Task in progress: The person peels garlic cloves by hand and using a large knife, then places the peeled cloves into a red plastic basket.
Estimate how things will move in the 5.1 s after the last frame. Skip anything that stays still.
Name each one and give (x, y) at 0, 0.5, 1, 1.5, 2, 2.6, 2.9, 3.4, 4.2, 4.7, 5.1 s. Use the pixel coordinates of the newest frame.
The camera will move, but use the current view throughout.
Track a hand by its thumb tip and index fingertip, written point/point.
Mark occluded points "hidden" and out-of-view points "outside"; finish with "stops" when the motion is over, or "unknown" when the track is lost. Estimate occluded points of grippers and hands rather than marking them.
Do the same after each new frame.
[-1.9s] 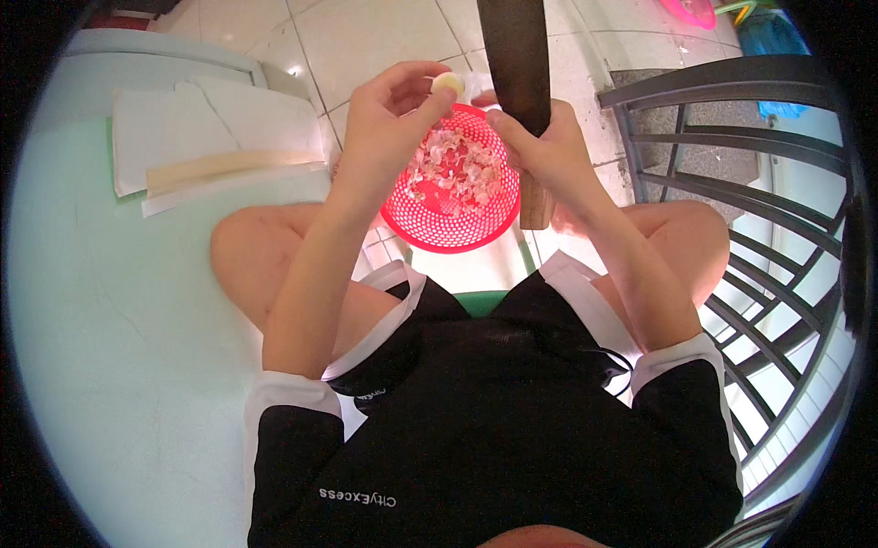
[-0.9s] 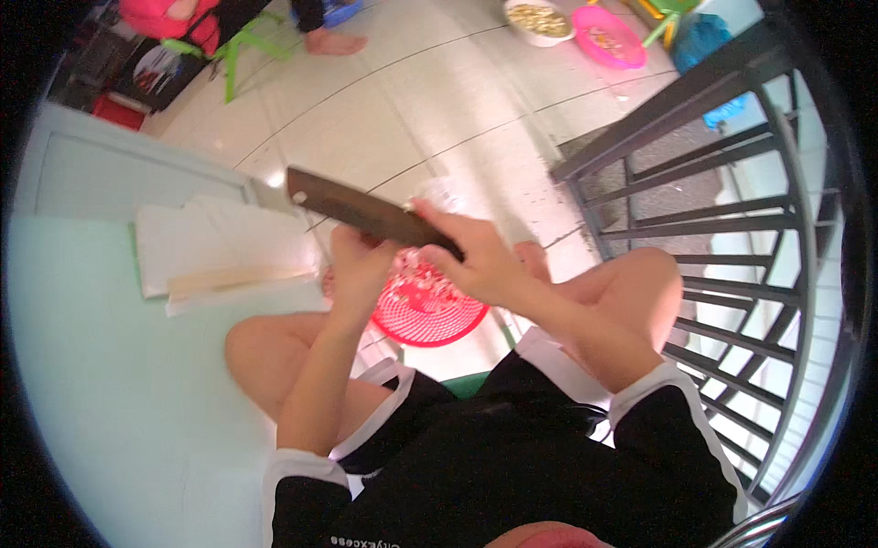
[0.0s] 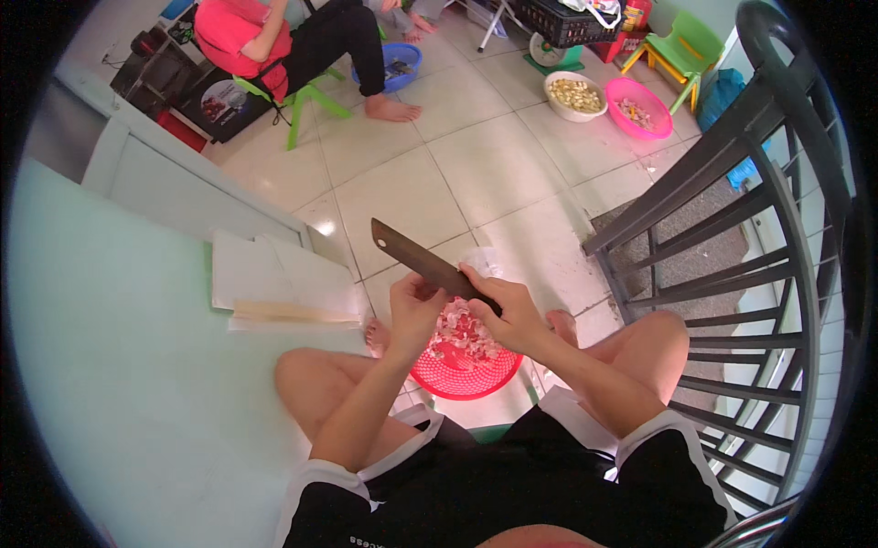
large knife with wooden handle: (442, 274) (447, 264) (469, 263) (451, 262) (476, 257) (456, 259) (437, 267) (477, 255) (444, 274) (447, 281) (449, 255)
left hand: (444, 290)/(447, 274) (450, 280)/(451, 271) (451, 273)/(453, 260) (444, 269)/(445, 264) (445, 263)/(445, 256) (446, 267)/(444, 254) (445, 277)/(441, 260) (453, 272)/(453, 255) (452, 277)/(449, 256) (446, 283)/(442, 267) (451, 279)/(448, 262)
right hand: (470, 306)/(465, 264) (474, 299)/(467, 266) (492, 282)/(483, 306) (476, 294)/(461, 264) (497, 274)/(469, 284) (484, 293)/(466, 257) (473, 307)/(463, 261) (500, 279)/(468, 266) (480, 308)/(466, 262) (478, 309)/(465, 268) (483, 303)/(467, 273)

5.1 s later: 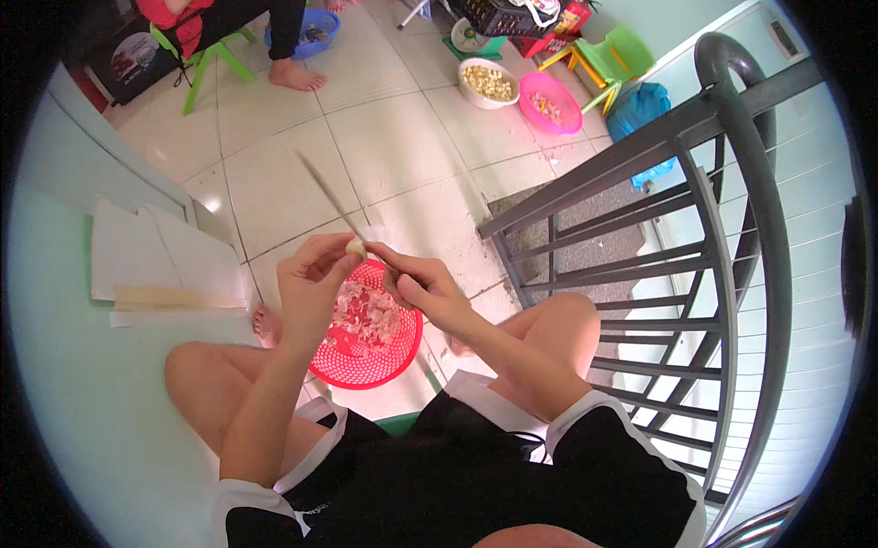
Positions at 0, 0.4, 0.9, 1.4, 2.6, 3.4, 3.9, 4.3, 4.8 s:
large knife with wooden handle: (354, 230) (383, 230) (366, 225) (359, 215) (301, 202) (324, 211) (347, 204) (321, 227) (321, 235)
pale garlic clove: (357, 248) (355, 242) (339, 222) (331, 226) (275, 206) (298, 226) (297, 230) (314, 236) (320, 242)
left hand: (353, 258)/(350, 239) (355, 248)/(352, 227) (340, 224)/(333, 215) (334, 228)/(326, 222) (269, 222)/(278, 186) (295, 237)/(296, 210) (301, 238)/(299, 205) (320, 246)/(315, 222) (321, 258)/(313, 244)
right hand: (394, 285)/(373, 251) (413, 260)/(387, 285) (387, 249)/(368, 263) (373, 264)/(359, 227) (330, 241)/(299, 236) (343, 273)/(325, 215) (370, 246)/(336, 213) (354, 290)/(336, 228) (346, 285)/(334, 231)

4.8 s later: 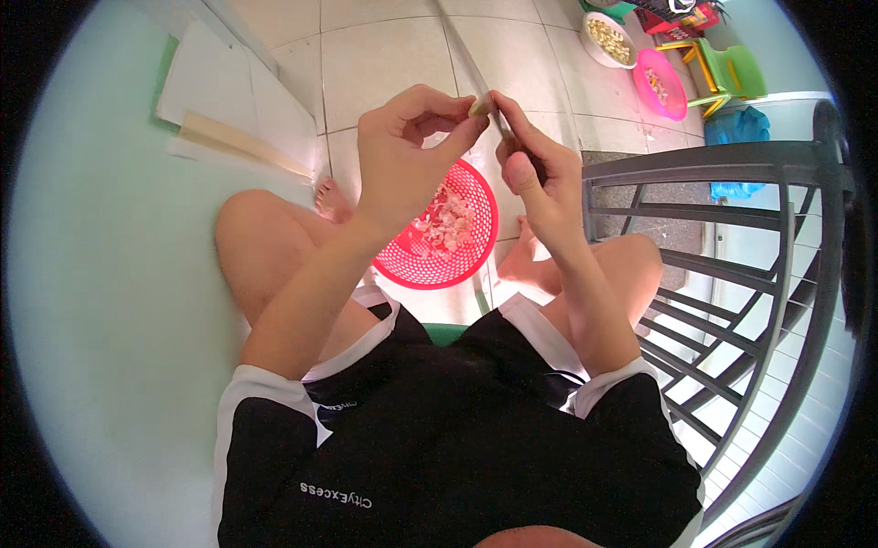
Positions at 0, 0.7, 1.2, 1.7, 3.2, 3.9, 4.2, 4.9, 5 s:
large knife with wooden handle: (487, 99) (507, 95) (519, 103) (515, 103) (643, 102) (575, 171) (562, 170) (562, 180) (569, 183)
left hand: (474, 123)/(470, 106) (476, 117)/(476, 93) (460, 105)/(468, 80) (464, 104)/(470, 81) (535, 78)/(532, 79) (418, 236)/(413, 227) (449, 232)/(449, 225) (455, 222)/(450, 215) (461, 230)/(456, 223)
right hand: (504, 157)/(497, 101) (540, 155)/(496, 102) (553, 140)/(491, 159) (554, 145)/(484, 155) (667, 161)/(631, 155) (552, 198)/(564, 189) (535, 189)/(549, 173) (532, 184)/(555, 163) (535, 185)/(558, 168)

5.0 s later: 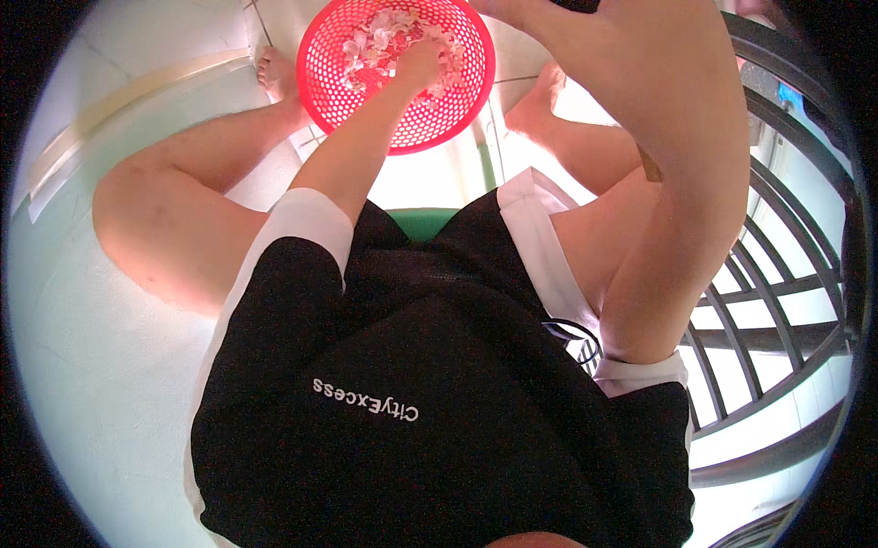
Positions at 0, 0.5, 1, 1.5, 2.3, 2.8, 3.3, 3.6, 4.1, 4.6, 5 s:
large knife with wooden handle: (576, 4) outside outside outside outside outside outside outside outside hidden outside
left hand: (450, 68)/(444, 59) (423, 65)/(416, 49) outside outside outside outside outside outside outside outside outside
right hand: (486, 8)/outside outside outside unknown

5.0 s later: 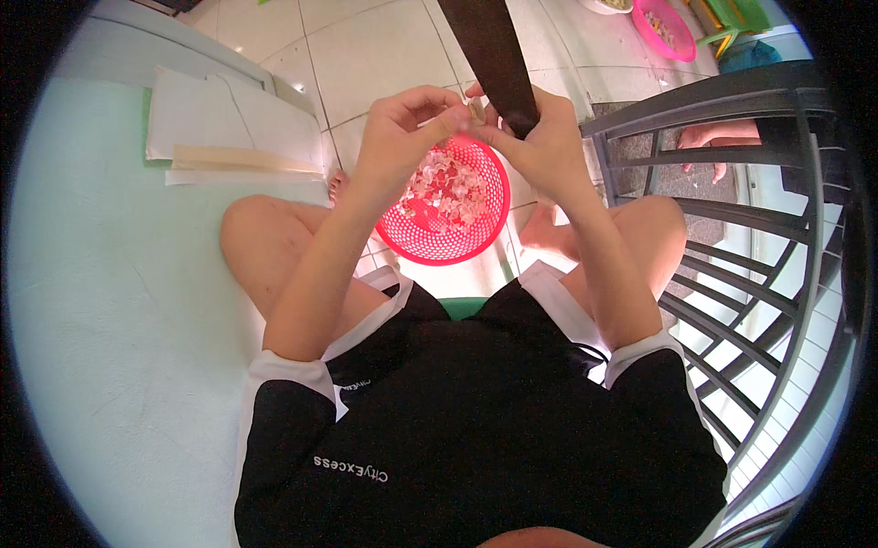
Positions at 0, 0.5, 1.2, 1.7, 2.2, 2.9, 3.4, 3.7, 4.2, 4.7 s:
large knife with wooden handle: (503, 75) (507, 81) (522, 82) (534, 88) (523, 88) (495, 89) (497, 90) (495, 91) (501, 102) (493, 89)
plump garlic clove: (473, 112) (472, 112) (479, 107) (486, 104) (480, 105) (448, 95) (447, 95) (445, 95) (445, 97) (441, 91)
left hand: (460, 109)/(464, 109) (457, 106)/(462, 107) (447, 106)/(450, 106) (441, 147)/(438, 145) (457, 89)/(477, 104) (429, 90)/(452, 86) (430, 96)/(447, 88) (429, 99)/(444, 82) (426, 95)/(453, 88) (422, 93)/(444, 84)
right hand: (471, 130)/(476, 95) (471, 130)/(475, 94) (481, 110)/(483, 98) (494, 109)/(492, 94) (487, 105)/(492, 96) (482, 111)/(475, 91) (489, 112)/(475, 95) (486, 111)/(471, 89) (487, 106)/(479, 111) (483, 112)/(469, 97)

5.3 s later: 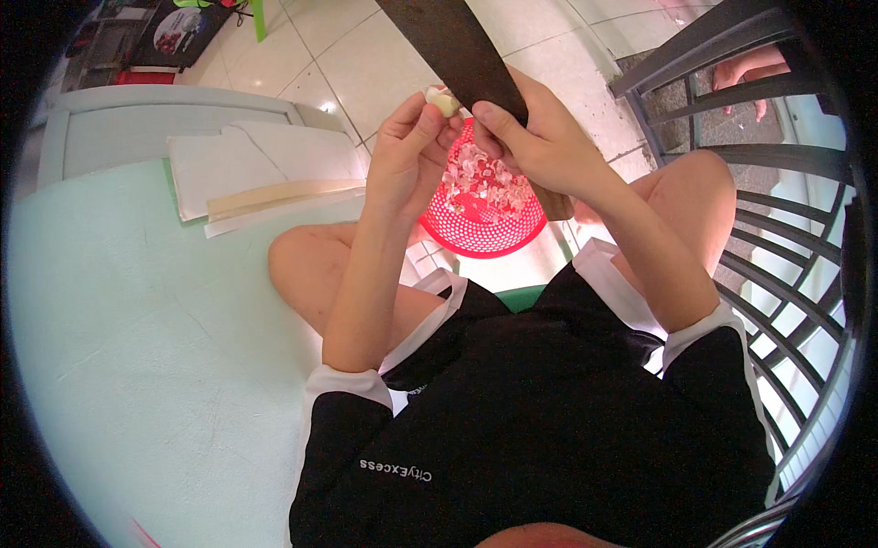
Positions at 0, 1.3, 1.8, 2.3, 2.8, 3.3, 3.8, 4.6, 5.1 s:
large knife with wooden handle: (480, 82) (463, 74) (453, 80) (473, 67) (491, 79) (470, 143) (479, 154) (480, 69) (475, 71)
plump garlic clove: (442, 101) (445, 104) (442, 108) (435, 103) (379, 84) hidden hidden (400, 81) (429, 90)
left hand: (424, 109)/(443, 92) (425, 101)/(435, 95) (453, 117)/(439, 101) (437, 112)/(432, 105) (369, 90)/(371, 86) (328, 72)/(337, 69) (326, 70)/(335, 68) (401, 89)/(399, 75) (438, 103)/(420, 84)
right hand: (479, 111)/(463, 94) (479, 113)/(463, 89) (478, 113)/(461, 81) (485, 106)/(476, 84) (486, 109)/(486, 107) (490, 165)/(501, 156) (495, 168)/(504, 162) (476, 82)/(461, 84) (476, 99)/(468, 75)

